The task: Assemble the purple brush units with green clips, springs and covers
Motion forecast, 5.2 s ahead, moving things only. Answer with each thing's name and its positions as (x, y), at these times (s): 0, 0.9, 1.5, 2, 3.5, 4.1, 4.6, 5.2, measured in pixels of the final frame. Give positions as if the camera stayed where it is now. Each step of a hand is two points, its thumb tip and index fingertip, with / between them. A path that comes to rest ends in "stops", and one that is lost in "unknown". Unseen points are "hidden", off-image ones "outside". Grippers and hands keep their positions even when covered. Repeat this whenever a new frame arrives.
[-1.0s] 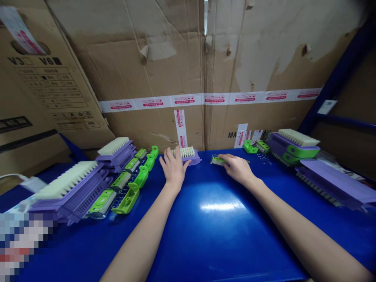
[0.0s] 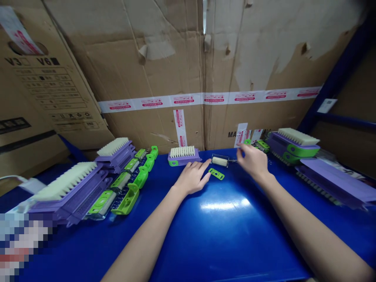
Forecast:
green plastic cover: (216, 174) (216, 174) (216, 174) (216, 174) (206, 172) stops
metal coil spring: hidden hidden (267, 153) (264, 146) (218, 166) (222, 158) stops
left hand: (209, 174)/(210, 161) (211, 177)/(209, 166) (212, 177)/(209, 170) (211, 177)/(211, 166) (207, 176)/(206, 171) (206, 168)/(207, 171) (203, 168)/(204, 166) (212, 168)/(211, 169)
right hand: (239, 150)/(237, 145) (261, 156)/(268, 150) (265, 155)/(269, 148) (263, 145)/(268, 139) (222, 156)/(222, 147) (215, 159)/(213, 154) (213, 162)/(212, 157) (212, 164)/(210, 158)

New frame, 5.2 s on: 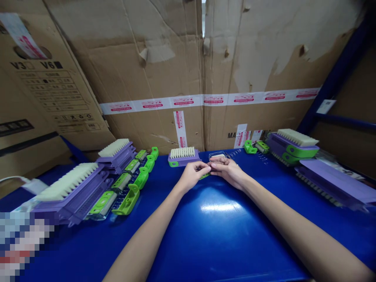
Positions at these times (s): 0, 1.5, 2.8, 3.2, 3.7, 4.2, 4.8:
green plastic cover: (204, 175) (204, 171) (208, 176) (210, 178) (206, 171) (204, 169) (205, 166)
metal coil spring: (223, 161) (224, 163) (221, 166) (222, 164) (222, 165) (219, 168) (220, 169)
left hand: (212, 169)/(211, 170) (204, 174)/(203, 173) (201, 159)/(204, 161) (201, 167)/(201, 156) (205, 170)/(201, 168) (206, 163)/(203, 161) (208, 174)/(205, 159)
right hand: (211, 165)/(210, 159) (208, 167)/(211, 163) (208, 169)/(209, 166) (210, 167)/(212, 165) (210, 167)/(212, 165) (209, 169)/(210, 167) (208, 170)/(208, 167)

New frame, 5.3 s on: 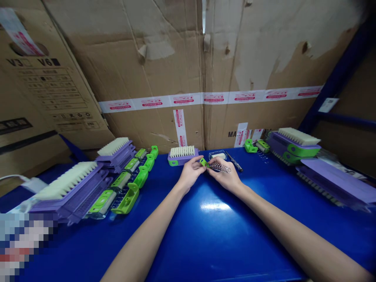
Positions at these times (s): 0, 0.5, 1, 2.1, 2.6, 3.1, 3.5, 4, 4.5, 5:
green plastic cover: (204, 163) (203, 162) (203, 162) (201, 165) (204, 163) (205, 168) (205, 170) stops
metal coil spring: (220, 168) (223, 166) (223, 166) (216, 171) (218, 168) (219, 171) (220, 171) (223, 171) (221, 168) (213, 165)
left hand: (208, 168)/(204, 156) (207, 166)/(204, 155) (208, 164)/(204, 154) (207, 168)/(205, 158) (209, 166)/(203, 157) (209, 167)/(205, 160) (210, 165)/(205, 162) (208, 169)/(207, 162) (208, 173)/(208, 163) (210, 174)/(210, 164)

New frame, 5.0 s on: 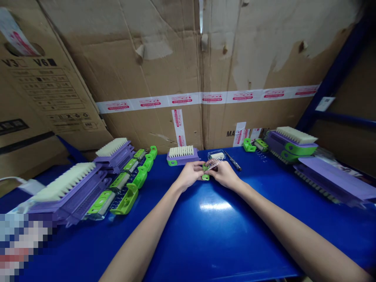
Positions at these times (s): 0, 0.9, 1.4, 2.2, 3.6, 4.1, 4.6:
metal coil spring: (211, 164) (209, 160) (213, 165) (209, 163) (214, 163) (219, 179) (218, 179)

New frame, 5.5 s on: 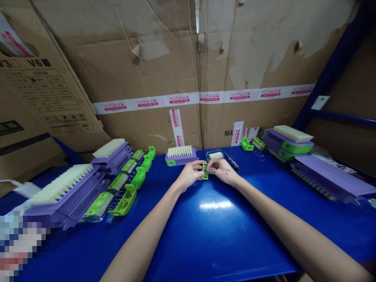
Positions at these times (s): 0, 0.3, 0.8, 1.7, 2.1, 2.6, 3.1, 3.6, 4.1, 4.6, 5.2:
green plastic cover: (205, 172) (205, 170) (205, 169) (205, 168) (206, 168) (204, 166) (205, 164) (206, 164) (213, 163) (215, 160) (222, 155)
metal coil spring: (218, 171) (211, 169) (203, 164) (212, 162) (212, 164) (215, 164) (218, 153) hidden hidden hidden hidden
left hand: (208, 175)/(208, 164) (207, 173)/(205, 161) (209, 175)/(206, 162) (209, 176)/(205, 160) (210, 180)/(206, 162) (209, 176)/(204, 160) (208, 171)/(208, 163) (199, 167)/(200, 168) (203, 168)/(204, 157) (195, 166)/(186, 155) (192, 162)/(183, 150)
right hand: (204, 171)/(208, 170) (205, 170)/(207, 170) (206, 173)/(200, 162) (205, 169)/(203, 167) (206, 170)/(203, 169) (205, 167)/(205, 165) (206, 165)/(207, 162) (200, 168)/(204, 154) (205, 162)/(206, 155) (211, 160)/(212, 151) (215, 157)/(218, 147)

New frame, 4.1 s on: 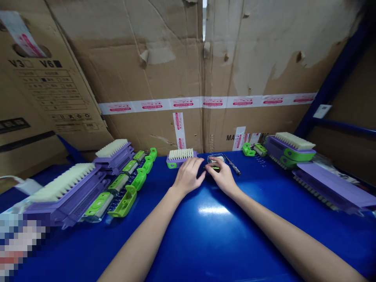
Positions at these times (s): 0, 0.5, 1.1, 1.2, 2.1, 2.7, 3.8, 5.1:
purple brush with white bristles: (182, 157) (185, 162) (186, 159) (187, 158) (192, 164) stops
green plastic cover: (214, 168) (216, 164) (223, 160) (224, 159) (200, 163) (199, 163) (196, 164) (196, 161)
left hand: (204, 171)/(205, 161) (196, 170)/(187, 158) (193, 166)/(185, 153) (191, 165)/(183, 154) (197, 168)/(192, 153) (201, 168)/(191, 153) (196, 167)/(188, 151) (192, 168)/(189, 152)
right hand: (206, 166)/(208, 159) (212, 164)/(213, 155) (217, 161)/(219, 151) (218, 162)/(220, 150) (201, 169)/(201, 155) (204, 168)/(201, 163) (203, 171)/(196, 166) (198, 171)/(197, 165)

